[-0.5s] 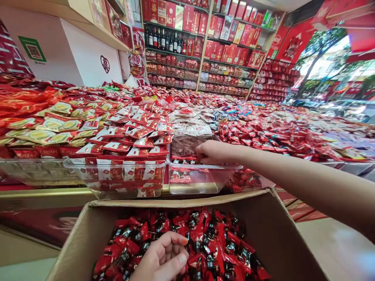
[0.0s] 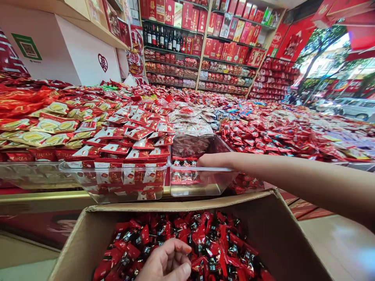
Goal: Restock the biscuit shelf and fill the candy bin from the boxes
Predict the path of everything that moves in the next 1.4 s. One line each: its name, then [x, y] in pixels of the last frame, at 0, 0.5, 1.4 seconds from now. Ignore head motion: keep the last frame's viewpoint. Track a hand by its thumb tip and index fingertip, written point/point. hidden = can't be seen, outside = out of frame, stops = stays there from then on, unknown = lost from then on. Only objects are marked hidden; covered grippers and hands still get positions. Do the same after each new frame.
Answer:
right hand: [202, 177]/[201, 178] [200, 180]/[201, 180] outside/[185, 266]

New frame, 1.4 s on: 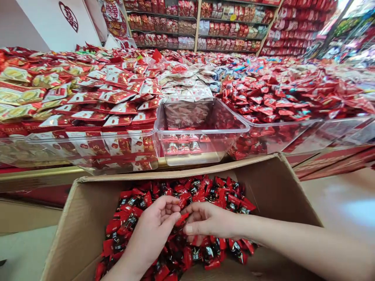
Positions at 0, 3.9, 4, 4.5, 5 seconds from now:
red and black wrapped candy: hidden hidden [188, 222] [187, 209] [183, 208]
right hand: [185, 235]/[181, 222] [190, 247]/[182, 224] [187, 223]/[184, 211] [193, 211]/[192, 203] [204, 213]/[194, 215]

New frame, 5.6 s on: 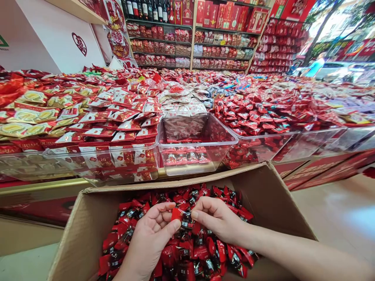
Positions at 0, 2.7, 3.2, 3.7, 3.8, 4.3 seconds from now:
red and black wrapped candy: hidden hidden hidden hidden [179, 211] [186, 219]

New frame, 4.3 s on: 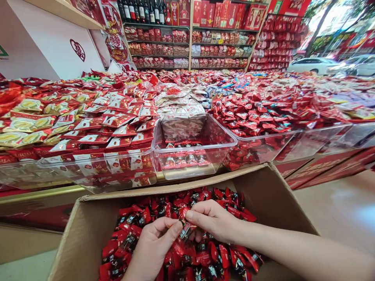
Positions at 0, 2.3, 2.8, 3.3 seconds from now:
right hand: [184, 214]/[193, 232] [175, 147]/[178, 147] [182, 148]/[181, 148] [174, 131]/[172, 131]

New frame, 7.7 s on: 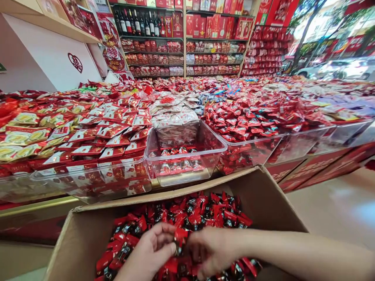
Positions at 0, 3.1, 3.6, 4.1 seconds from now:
right hand: outside/[195, 270] [175, 179]/[175, 181] [202, 254]/[195, 247] [180, 226]/[186, 216]

